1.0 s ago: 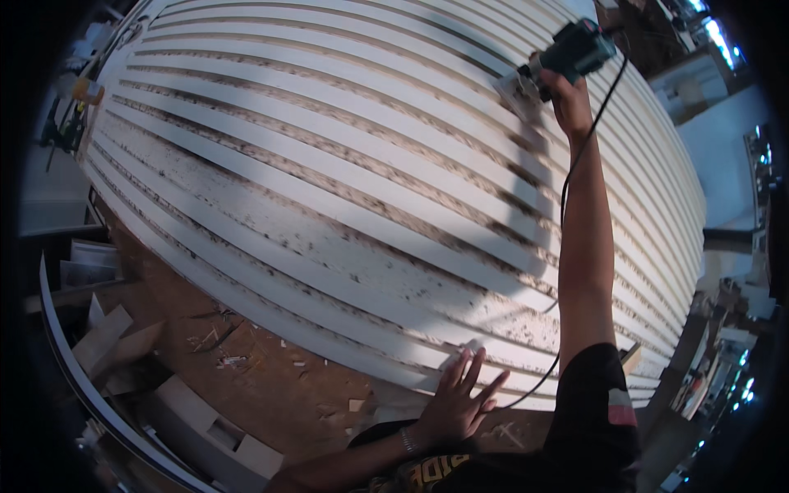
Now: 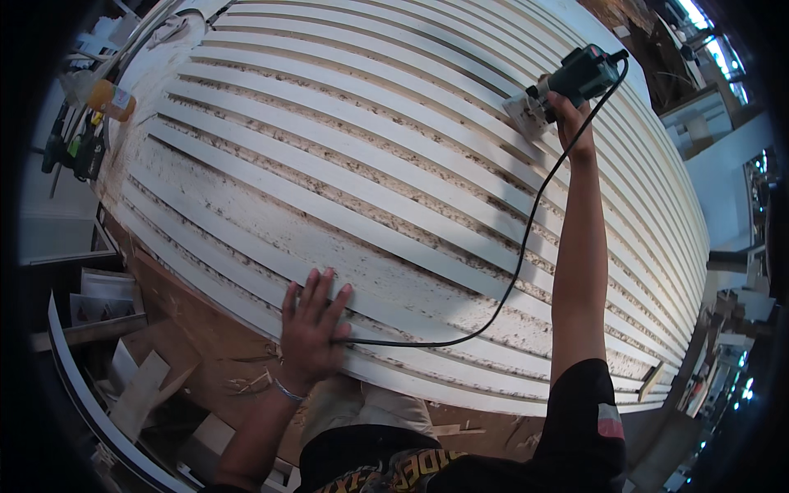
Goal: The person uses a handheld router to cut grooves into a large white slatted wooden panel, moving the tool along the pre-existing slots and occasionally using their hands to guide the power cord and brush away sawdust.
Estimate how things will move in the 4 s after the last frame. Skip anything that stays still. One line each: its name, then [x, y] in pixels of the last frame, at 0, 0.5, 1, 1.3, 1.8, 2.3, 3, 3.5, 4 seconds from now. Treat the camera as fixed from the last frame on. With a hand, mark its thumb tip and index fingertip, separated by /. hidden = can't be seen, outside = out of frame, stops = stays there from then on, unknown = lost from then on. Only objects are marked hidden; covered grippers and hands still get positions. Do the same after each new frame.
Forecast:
green handheld trim router: [570, 84] [491, 35] outside outside outside outside outside outside outside
black router power cord: [518, 269] [471, 222] [295, 152] [248, 125] [226, 94] [205, 84] [198, 83] [199, 82] [219, 76]
left hand: [346, 324]/[345, 289] [337, 335]/[344, 301] [173, 238]/[183, 209] [152, 201]/[157, 176] [160, 203]/[165, 178] [158, 202]/[167, 182] [158, 202]/[165, 180] [159, 201]/[166, 181] [165, 207]/[167, 183]
right hand: [550, 96]/[548, 77] [469, 46]/[472, 34] [368, 9]/[378, 0] outside outside outside [212, 0]/outside outside [214, 10]/outside

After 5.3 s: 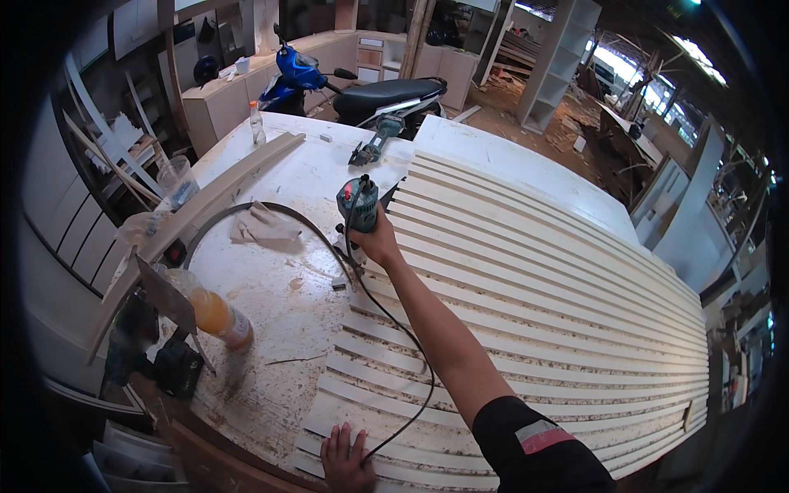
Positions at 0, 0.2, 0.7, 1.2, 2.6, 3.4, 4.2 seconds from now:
green handheld trim router: [359, 210] [371, 210] [685, 473] hidden [657, 441] [622, 439] hidden
black router power cord: [417, 343] [455, 369] hidden hidden outside hidden hidden
left hand: [367, 456]/[362, 433] [371, 451]/[356, 430] [526, 457]/[531, 451] [613, 471]/[617, 466] [576, 448]/[559, 432] [555, 432]/[561, 416] [688, 445]/[686, 443]
right hand: [346, 231]/[359, 203] [358, 231]/[372, 186] [535, 420]/[574, 379] [614, 450]/[651, 424] outside/[582, 477] outside [674, 492]/[675, 491]

